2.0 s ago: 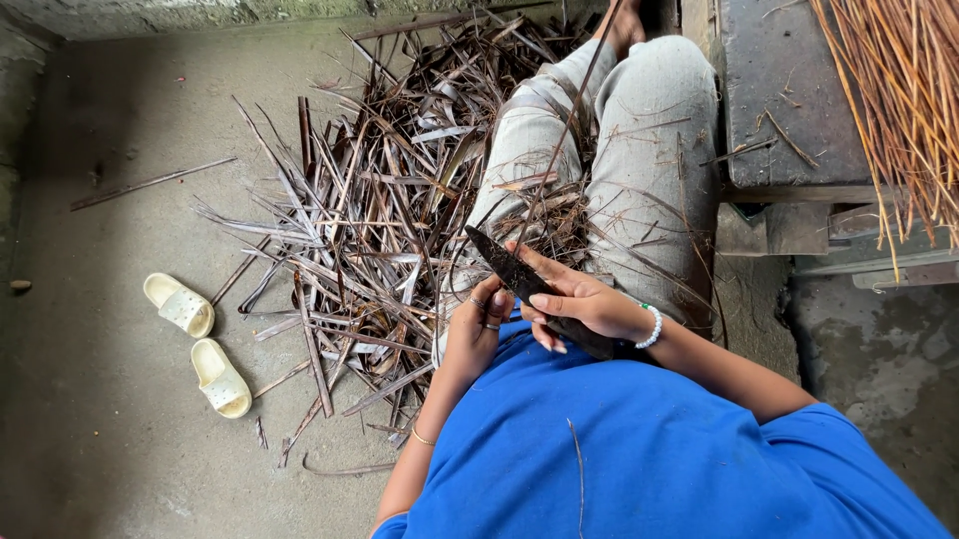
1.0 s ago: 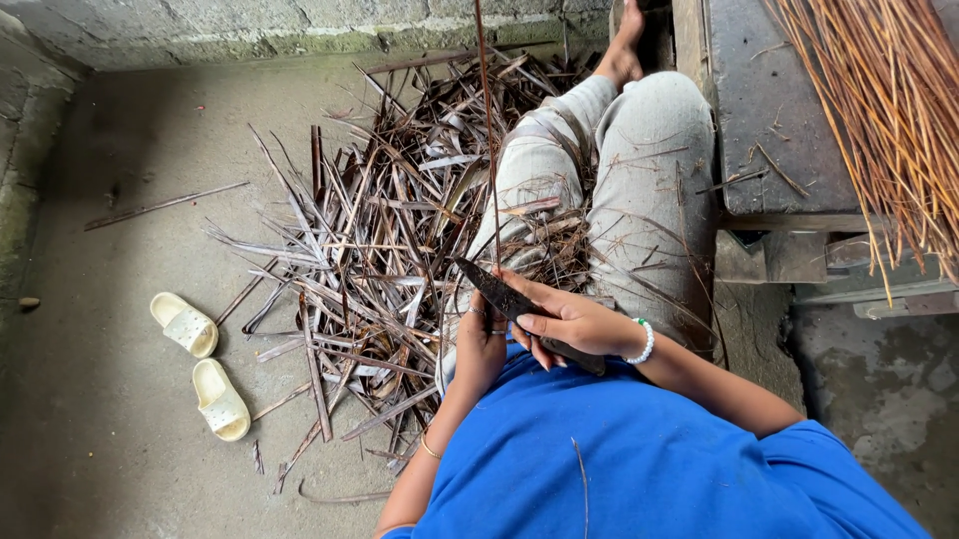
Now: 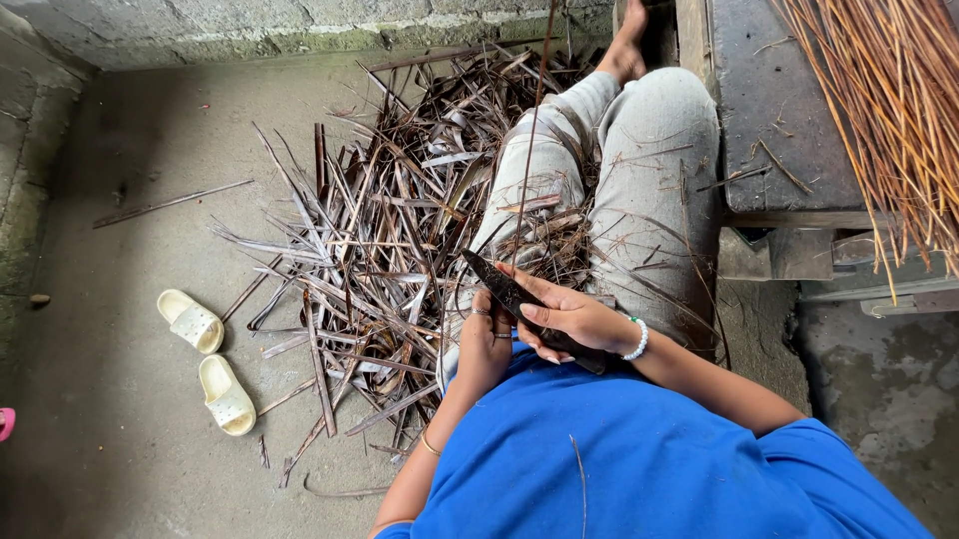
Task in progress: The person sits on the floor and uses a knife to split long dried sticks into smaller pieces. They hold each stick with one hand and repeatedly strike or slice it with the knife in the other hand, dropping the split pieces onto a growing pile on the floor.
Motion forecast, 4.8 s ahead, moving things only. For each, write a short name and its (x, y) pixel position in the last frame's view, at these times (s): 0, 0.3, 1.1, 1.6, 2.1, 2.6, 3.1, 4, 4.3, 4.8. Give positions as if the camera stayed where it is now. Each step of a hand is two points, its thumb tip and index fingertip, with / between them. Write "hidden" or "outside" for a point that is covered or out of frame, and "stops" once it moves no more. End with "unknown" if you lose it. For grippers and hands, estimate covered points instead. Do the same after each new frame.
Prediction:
long thin dried palm stick: (532, 144) (527, 147) (534, 150) (522, 170) (516, 173) (543, 171) (550, 174) (578, 162) (576, 162) (583, 166)
left hand: (504, 303)/(501, 306) (499, 303)/(499, 308) (507, 309)/(501, 306) (501, 310)/(499, 309) (495, 310)/(498, 311) (492, 318)/(488, 321) (471, 335)/(478, 335) (469, 325)/(471, 293) (501, 302)/(496, 283) (478, 292)/(491, 289)

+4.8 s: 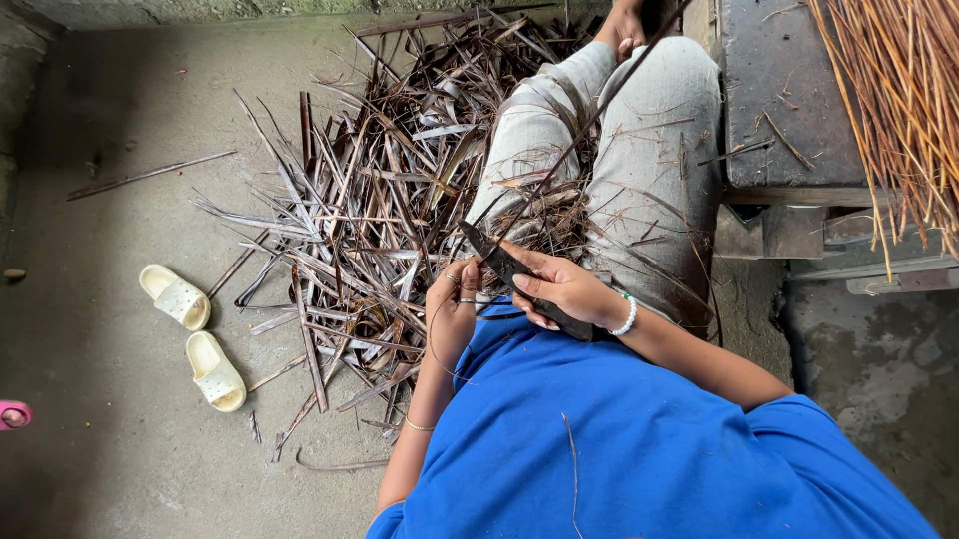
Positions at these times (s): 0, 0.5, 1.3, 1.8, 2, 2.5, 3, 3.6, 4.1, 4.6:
dark-bladed knife: (523, 280) (529, 272) (539, 258) (542, 257) (547, 251) (549, 246) (549, 243) (533, 271) (601, 222) (532, 297)
long thin dried palm stick: (581, 138) (578, 149) (565, 178) (539, 202) (526, 214) (475, 259) (439, 287) (484, 217) (623, 184) (556, 173)
left hand: (471, 268)/(484, 264) (461, 287)/(465, 289) (391, 326)/(397, 323) (364, 341)/(367, 337) (358, 345)/(359, 343) (312, 370)/(314, 373) (286, 402)/(294, 390) (416, 299)/(417, 251) (469, 286)/(468, 279) (490, 301)/(493, 285)
right hand: (519, 281)/(496, 243) (526, 270)/(507, 232) (539, 254)/(525, 215) (542, 252)/(529, 212) (549, 245)/(537, 205) (551, 243)/(543, 200) (548, 244)/(544, 197) (533, 280)/(525, 212) (606, 225)/(600, 165) (529, 302)/(498, 247)

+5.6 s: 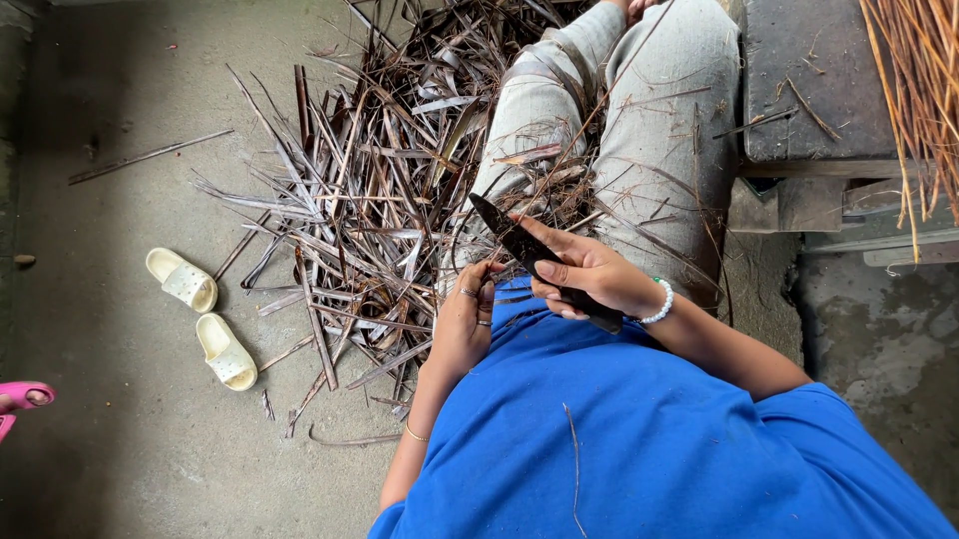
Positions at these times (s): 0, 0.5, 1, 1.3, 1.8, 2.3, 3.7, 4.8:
dark-bladed knife: (544, 262) (540, 268) (558, 239) (547, 255) (580, 214) (549, 262) (606, 205) (560, 261)
long thin dried palm stick: (569, 147) (575, 145) (568, 153) (564, 157) (571, 158) (558, 173) (577, 163) (570, 164)
left hand: (491, 285)/(497, 269) (480, 284)/(486, 274) (454, 300)/(462, 300) (457, 299)/(464, 300) (412, 326)/(421, 328) (429, 315)/(442, 321) (397, 319)/(397, 308) (467, 297)/(479, 298)
right hand: (542, 267)/(514, 218) (537, 272)/(508, 225) (558, 242)/(537, 184) (543, 258)/(520, 207) (584, 213)/(570, 158) (546, 268)/(516, 215) (608, 210)/(595, 143) (566, 262)/(536, 217)

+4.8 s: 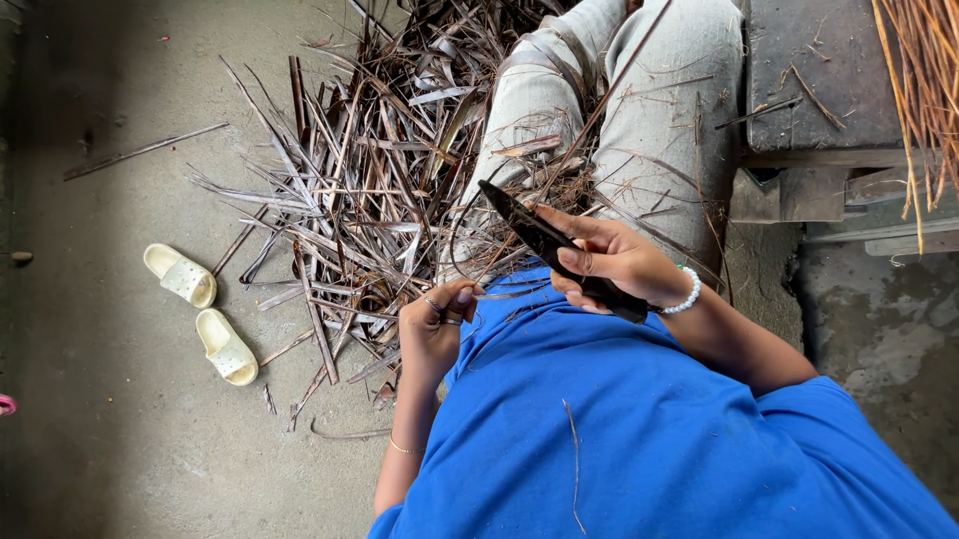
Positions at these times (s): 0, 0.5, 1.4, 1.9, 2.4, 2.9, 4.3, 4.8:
dark-bladed knife: (560, 252) (558, 265) (574, 236) (575, 228) (548, 268) (590, 227) (563, 256) (587, 219)
long thin dried palm stick: (569, 153) (589, 150) (580, 157) (583, 150) (596, 138) (584, 147) (529, 209) (548, 188)
left hand: (466, 289)/(479, 290) (464, 288)/(480, 297) (455, 309)/(466, 324) (465, 304)/(466, 287) (490, 269)/(507, 276) (474, 289)/(489, 301) (465, 305)/(474, 327) (451, 324)/(458, 345)
right hand: (566, 253)/(536, 208) (560, 274)/(520, 224) (582, 243)/(552, 189) (582, 236)/(557, 176) (554, 279)/(520, 229) (597, 238)/(575, 171) (564, 260)/(529, 213) (596, 225)/(573, 173)

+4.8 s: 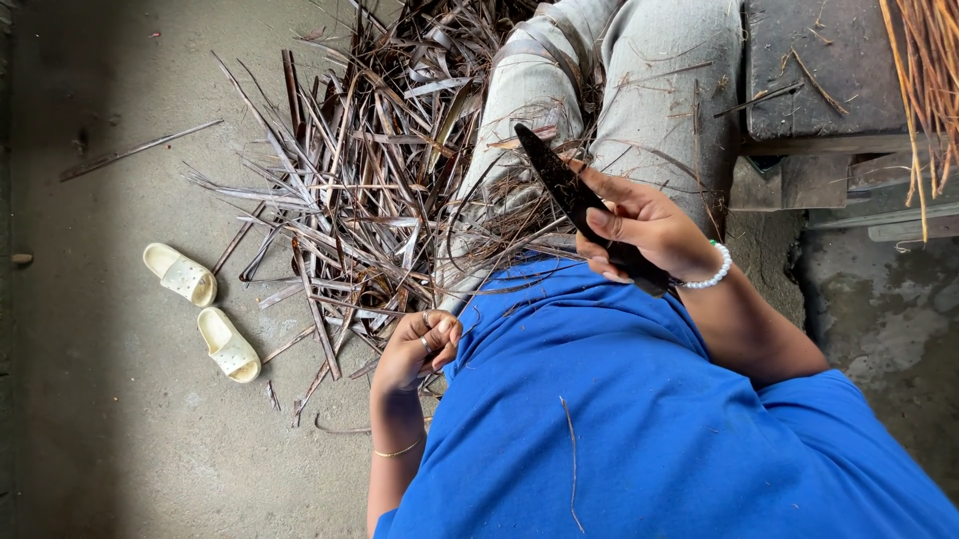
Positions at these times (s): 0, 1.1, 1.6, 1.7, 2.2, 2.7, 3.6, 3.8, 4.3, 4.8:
dark-bladed knife: (587, 211) (555, 258) (585, 228) (590, 224) (599, 209) (695, 142) (589, 221) (593, 215) (548, 256) (600, 223)
long thin dried palm stick: (547, 180) (518, 216) (536, 208) (537, 208) (538, 216) (502, 206) (460, 277) (459, 279) (488, 277) (449, 277)
left hand: (451, 319)/(459, 340) (469, 315)/(467, 339) (469, 322)/(476, 344) (467, 323)/(474, 341) (449, 330)/(453, 352) (291, 302)/(295, 294) (275, 365)/(285, 363) (269, 355)/(269, 355) (508, 292)/(505, 258) (446, 284)/(473, 300)
right hand: (596, 217)/(572, 164) (560, 263)/(524, 216) (589, 235)/(556, 181) (595, 232)/(561, 177) (604, 216)/(576, 158) (695, 139)/(699, 66) (608, 252)/(578, 168) (618, 207)/(587, 152) (557, 243)/(517, 212) (599, 220)/(570, 170)

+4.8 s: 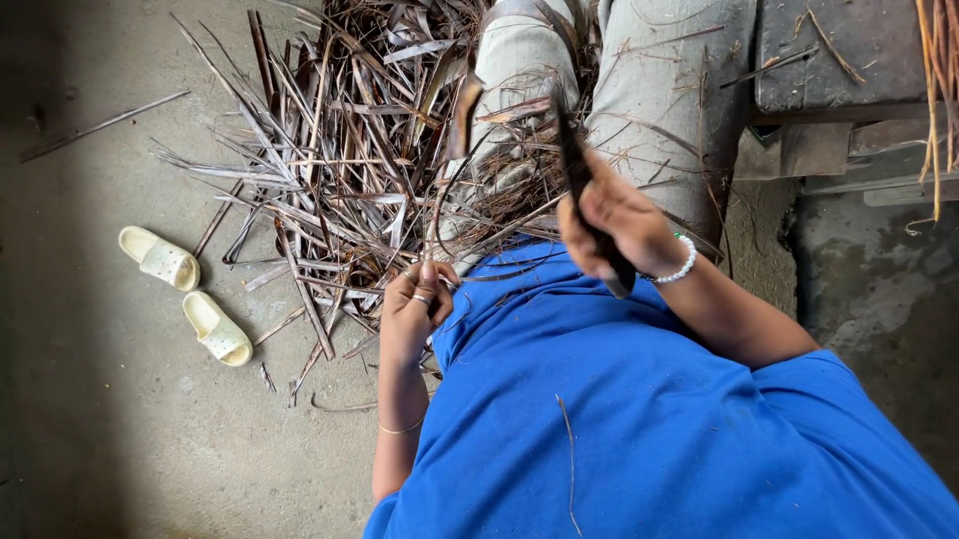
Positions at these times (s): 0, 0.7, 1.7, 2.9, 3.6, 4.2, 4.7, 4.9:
dark-bladed knife: (586, 195) (536, 267) (579, 176) (548, 217) (547, 210) (540, 228) (579, 168) (565, 222)
long thin dried palm stick: (432, 255) (492, 269) (466, 276) (481, 258) (480, 249) (483, 256) (482, 257) (475, 247)
left hand: (428, 263)/(458, 278) (483, 252)/(498, 269) (460, 292)/(465, 321) (468, 279)/(482, 294) (471, 276)/(487, 279) (469, 281)/(481, 298) (466, 288)/(473, 309) (463, 284)/(470, 299)
right hand: (585, 192)/(554, 139) (537, 269)/(485, 227) (567, 182)/(561, 124) (544, 209)/(511, 174) (547, 211)/(512, 165) (539, 230)/(499, 190) (578, 170)/(553, 104) (559, 226)/(520, 169)

